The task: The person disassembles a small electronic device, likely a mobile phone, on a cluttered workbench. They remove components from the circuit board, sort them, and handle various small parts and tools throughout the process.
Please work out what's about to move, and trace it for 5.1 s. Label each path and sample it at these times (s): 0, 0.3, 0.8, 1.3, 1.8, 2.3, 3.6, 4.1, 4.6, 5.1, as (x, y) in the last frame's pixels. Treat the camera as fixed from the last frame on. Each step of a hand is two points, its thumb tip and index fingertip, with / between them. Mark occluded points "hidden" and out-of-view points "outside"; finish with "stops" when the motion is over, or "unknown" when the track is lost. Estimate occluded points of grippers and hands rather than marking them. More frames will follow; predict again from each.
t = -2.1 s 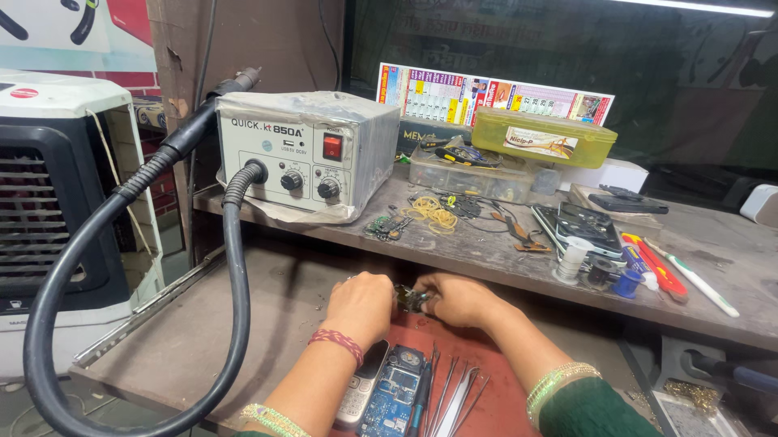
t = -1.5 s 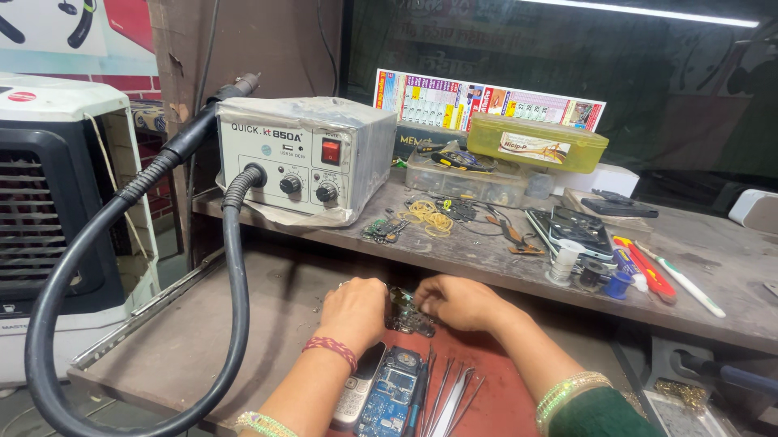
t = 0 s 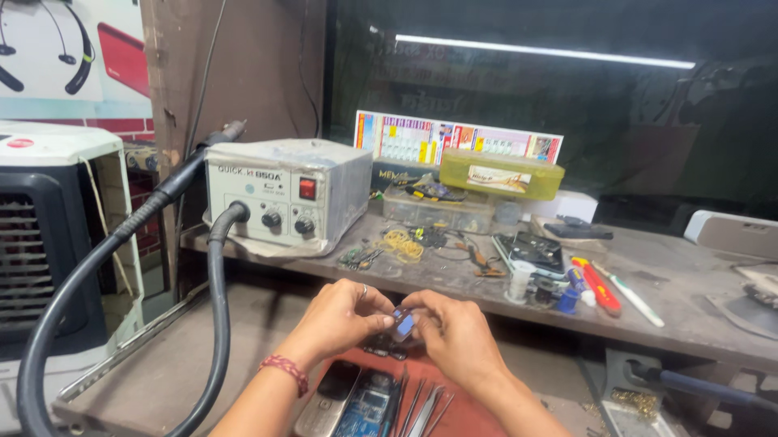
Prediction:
small blue phone part: (405, 324) (438, 290) (524, 229) hidden hidden hidden hidden hidden hidden hidden
black circuit board: (384, 350) (384, 350) (384, 350) (384, 350) (384, 350) (384, 350) (388, 339) (404, 283) (389, 264) (368, 260)
left hand: (387, 323)/(389, 312) (425, 282)/(422, 282) (477, 250)/(477, 242) (478, 249)/(477, 242) (440, 251)/(440, 244) (376, 322)/(380, 320) (376, 326)/(378, 317) (381, 267)/(378, 265) (343, 246)/(346, 239) (349, 259)/(354, 248)
right hand: (417, 318)/(404, 305) (437, 293)/(431, 270) (537, 236)/(534, 225) (556, 258)/(551, 252) (529, 240)/(520, 232) (422, 361)/(418, 354) (409, 351)/(407, 342) (424, 292)/(423, 283) (408, 263)/(407, 262) (379, 272)/(385, 262)

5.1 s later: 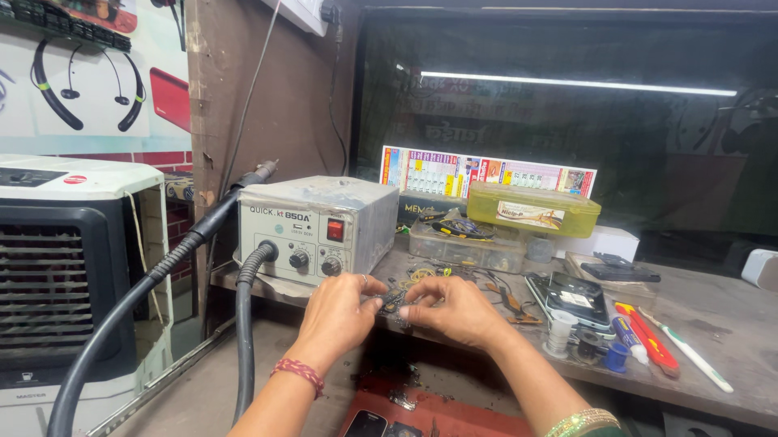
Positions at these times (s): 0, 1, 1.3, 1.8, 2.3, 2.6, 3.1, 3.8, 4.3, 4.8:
small silver metal part: (402, 399) (402, 399) (402, 399) (402, 399) (402, 399) (402, 399) (402, 399) (402, 399) (402, 399) (386, 374)
left hand: (376, 302)/(381, 290) (380, 316)/(385, 297) (397, 323)/(395, 294) (396, 316)/(403, 297) (372, 311)/(398, 288) (371, 313)/(398, 290) (403, 322)/(408, 300) (382, 318)/(393, 308) (375, 376)/(378, 366) (369, 383)/(369, 373)
right hand: (407, 316)/(413, 304) (408, 317)/(415, 299) (422, 304)/(417, 296) (428, 300)/(415, 295) (431, 298)/(420, 294) (431, 298)/(420, 294) (432, 298)/(423, 293) (438, 303)/(436, 296) (404, 396)/(399, 384) (403, 409)/(392, 389)

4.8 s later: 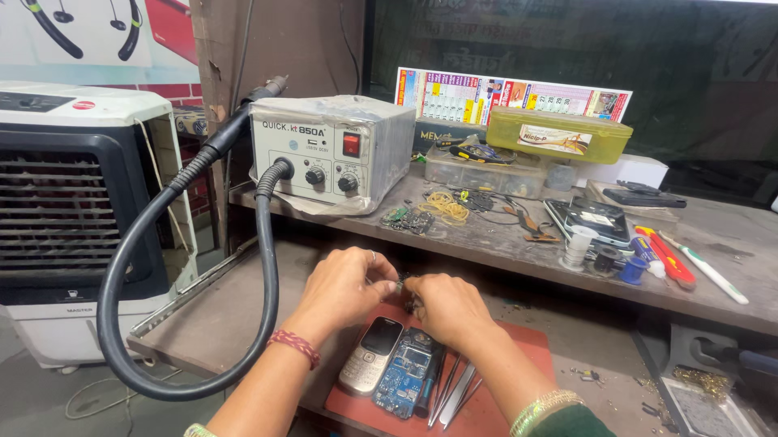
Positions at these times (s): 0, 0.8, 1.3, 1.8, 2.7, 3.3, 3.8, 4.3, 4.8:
small silver metal part: (402, 288) (408, 206) hidden hidden hidden hidden hidden hidden hidden
left hand: (389, 288)/(389, 280) (400, 204)/(402, 190) (391, 198)/(395, 191) (386, 204)/(391, 201) (385, 212)/(395, 209) (386, 244)/(388, 238) (374, 273)/(372, 274) (353, 286)/(361, 264) (344, 292)/(352, 270)
right hand: (421, 313)/(410, 297) (420, 202)/(414, 191) (434, 201)/(431, 196) (430, 208)/(427, 203) (429, 211)/(427, 208) (434, 205)/(434, 202) (422, 295)/(417, 282) (413, 276)/(403, 259) (438, 290)/(438, 267)

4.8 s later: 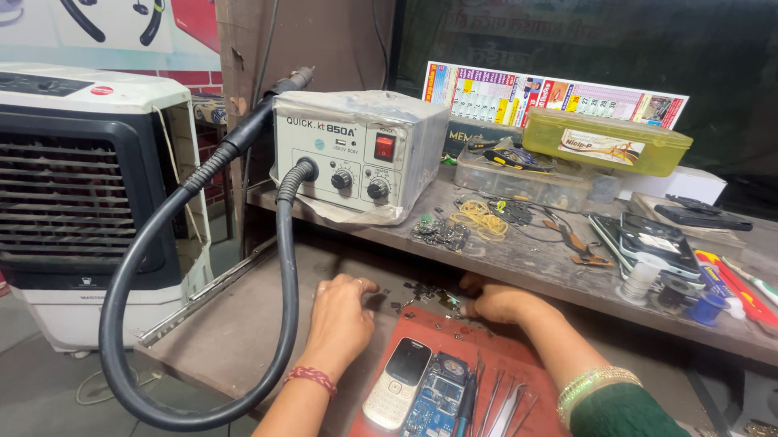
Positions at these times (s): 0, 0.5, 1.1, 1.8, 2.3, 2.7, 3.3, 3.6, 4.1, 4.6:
bunch of small phone components: (433, 295) (436, 296) (423, 293) (385, 305) (389, 313) (393, 314) (381, 313) (374, 312) (363, 311) (363, 311)
left hand: (364, 312)/(374, 288) (381, 325)/(382, 289) (382, 325)/(377, 289) (388, 326)/(372, 296) (388, 330)/(400, 297) (395, 330)/(404, 304) (393, 330)/(393, 307) (409, 320)/(413, 309) (416, 316)/(425, 316) (433, 333)/(437, 324)
right hand: (465, 312)/(464, 286) (458, 322)/(459, 278) (436, 307)/(437, 289) (396, 300)/(381, 295) (444, 297)/(429, 290) (455, 317)/(444, 305) (443, 311)/(445, 311) (442, 298)/(446, 299) (474, 300)/(465, 298) (458, 322)/(450, 314)

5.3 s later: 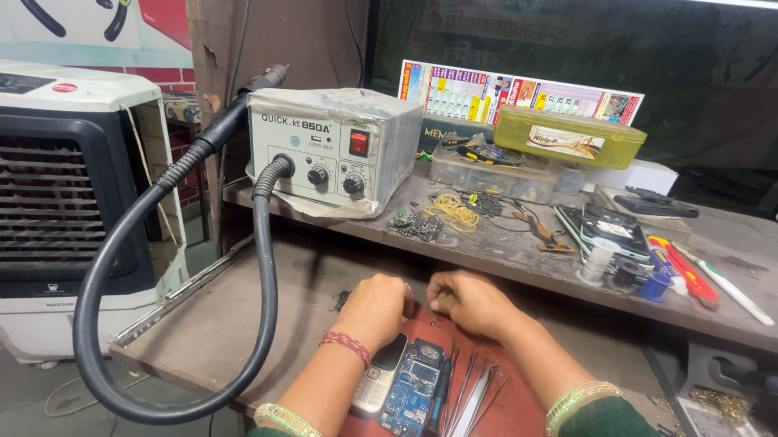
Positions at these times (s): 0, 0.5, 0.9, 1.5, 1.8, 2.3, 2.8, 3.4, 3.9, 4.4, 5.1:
left hand: (399, 319)/(406, 316) (407, 313)/(424, 314) (431, 333)/(441, 318) (409, 308)/(424, 311) (388, 308)/(403, 303) (397, 313)/(411, 310) (413, 331)/(423, 326) (414, 307)/(418, 308) (436, 237)/(437, 235) (455, 234)/(457, 234) (458, 233)/(468, 233)
right hand: (437, 307)/(437, 303) (453, 313)/(442, 303) (449, 315)/(440, 310) (452, 313)/(448, 311) (447, 322)/(438, 315) (435, 328)/(430, 319) (468, 320)/(459, 317) (459, 331)/(456, 327) (480, 240)/(474, 231) (487, 234)/(476, 229) (486, 229)/(485, 225)

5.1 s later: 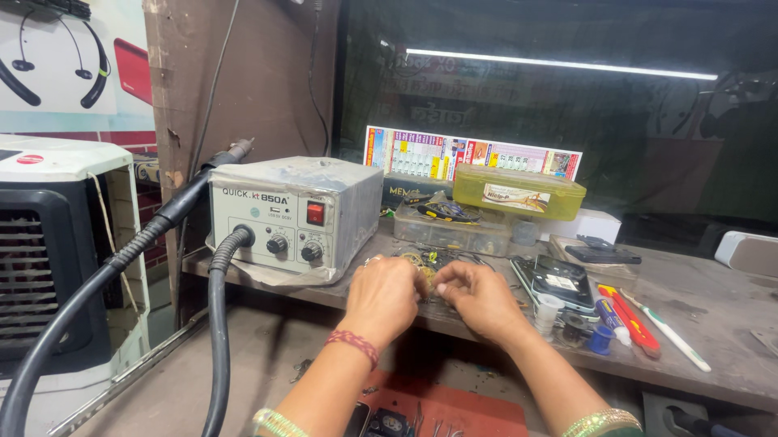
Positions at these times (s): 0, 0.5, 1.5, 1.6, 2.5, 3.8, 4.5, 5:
left hand: (413, 296)/(422, 296) (426, 298)/(427, 299) (409, 287)/(423, 281) (409, 288)/(422, 282) (415, 382)/(424, 364) (453, 394)/(456, 376) (425, 372)/(444, 362) (384, 380)/(404, 364)
right hand: (441, 290)/(440, 286) (446, 298)/(441, 288) (445, 299)/(442, 291) (448, 295)/(445, 288) (463, 385)/(464, 355) (493, 387)/(490, 377) (506, 393)/(498, 385) (483, 389)/(478, 384)

